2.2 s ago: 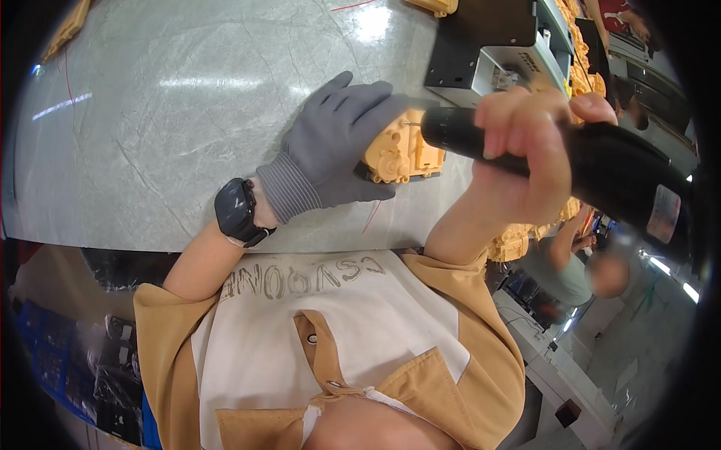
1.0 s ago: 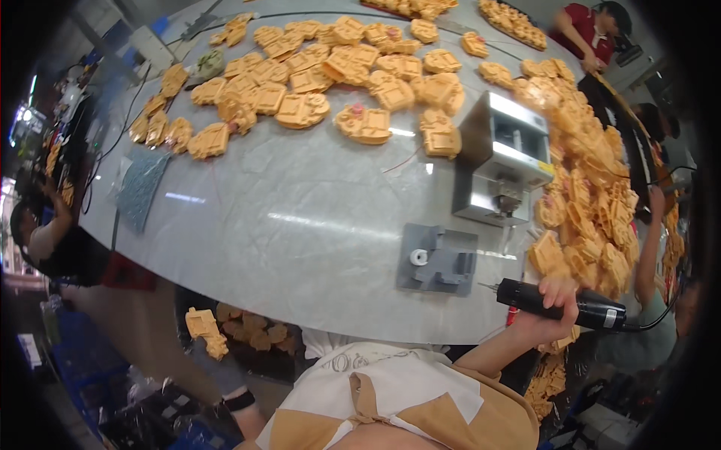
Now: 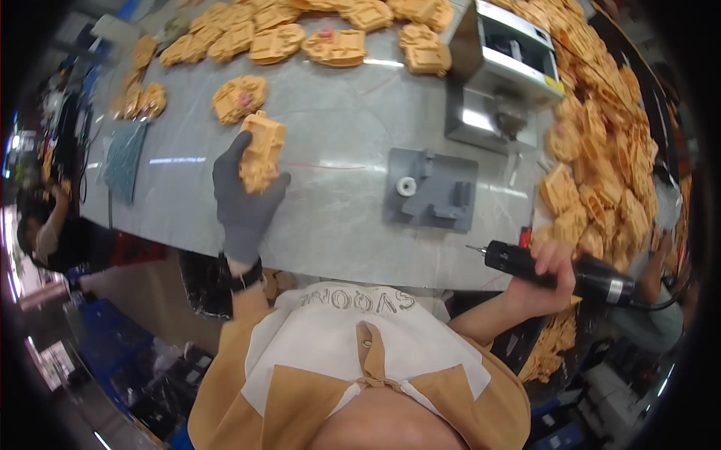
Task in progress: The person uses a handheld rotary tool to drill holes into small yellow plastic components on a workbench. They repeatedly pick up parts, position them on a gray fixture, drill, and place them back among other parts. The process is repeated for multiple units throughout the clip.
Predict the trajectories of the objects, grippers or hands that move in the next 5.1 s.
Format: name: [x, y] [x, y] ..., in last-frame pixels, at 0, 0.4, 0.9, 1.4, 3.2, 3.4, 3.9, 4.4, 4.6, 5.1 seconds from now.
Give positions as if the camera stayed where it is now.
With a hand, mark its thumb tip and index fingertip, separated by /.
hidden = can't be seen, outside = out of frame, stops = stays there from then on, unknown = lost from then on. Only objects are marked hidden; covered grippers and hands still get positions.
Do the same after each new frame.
black electric rotary tool: [558, 273] [564, 288] [574, 273] [573, 277] [522, 202] [511, 201] [498, 198] [506, 210] [496, 208] [485, 206]
yellow plastic housing: [261, 152] [455, 191] [448, 185] [453, 192] [430, 179] stops
left hand: [285, 178]/[244, 137] [423, 213]/[464, 182] [424, 214]/[454, 178] [464, 229]/[487, 170] [425, 214]/[427, 149] [425, 211]/[425, 149] [425, 213]/[430, 152] [426, 209]/[429, 150] stops
right hand: [567, 269]/[586, 235] [574, 286]/[596, 254] [560, 264]/[580, 241] [564, 268]/[583, 244] [486, 179]/[526, 155] [484, 193]/[515, 146] [503, 199]/[514, 147] [504, 212]/[535, 142] [497, 216]/[520, 155] [490, 221]/[501, 167]

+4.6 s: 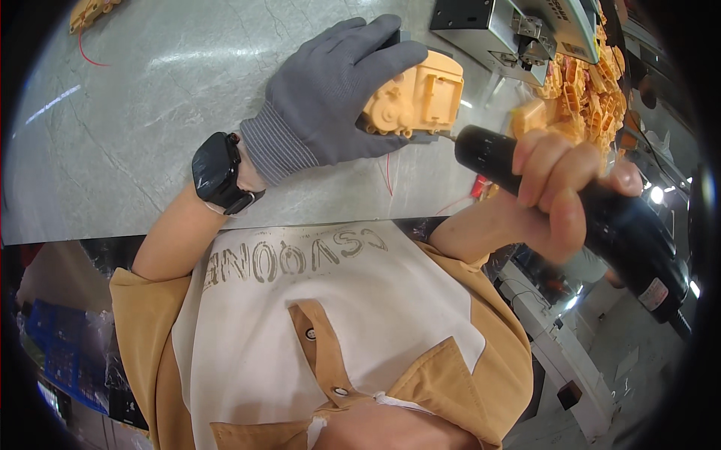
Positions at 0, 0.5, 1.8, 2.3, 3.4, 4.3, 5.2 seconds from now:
black electric rotary tool: [572, 205] [566, 202] [625, 135] [582, 225] [632, 122] [568, 41] outside
left hand: [394, 128]/[425, 48] [395, 124]/[423, 46] [386, 127]/[420, 44] [390, 128]/[421, 44] [389, 137]/[419, 47] [389, 130]/[404, 37] [374, 70]/outside
right hand: [558, 204]/[639, 176] [557, 215]/[621, 180] [622, 112]/[644, 100] [566, 230]/[644, 184] [632, 95]/[655, 88] [528, 15]/outside outside

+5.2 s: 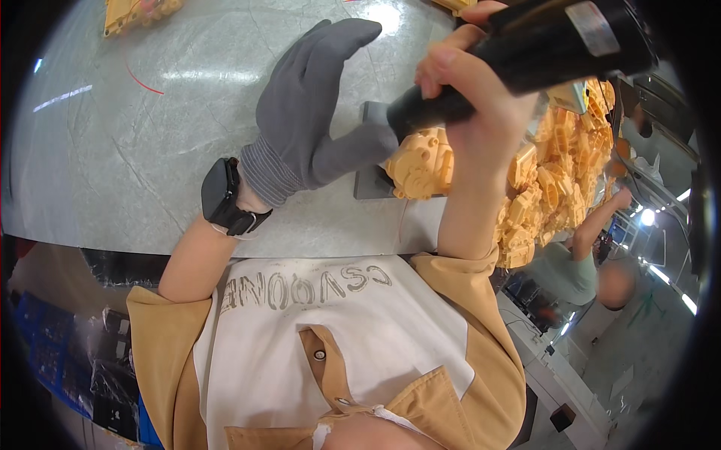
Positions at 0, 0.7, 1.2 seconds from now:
black electric rotary tool: [518, 62] [653, 181] [576, 218]
yellow plastic housing: [426, 163] [437, 162] [439, 171]
left hand: [396, 135]/[374, 33] [407, 165]/[400, 81] [408, 197]/[436, 121]
right hand: [449, 49]/[478, 9] [670, 175]/[677, 171] [608, 238]/[622, 211]

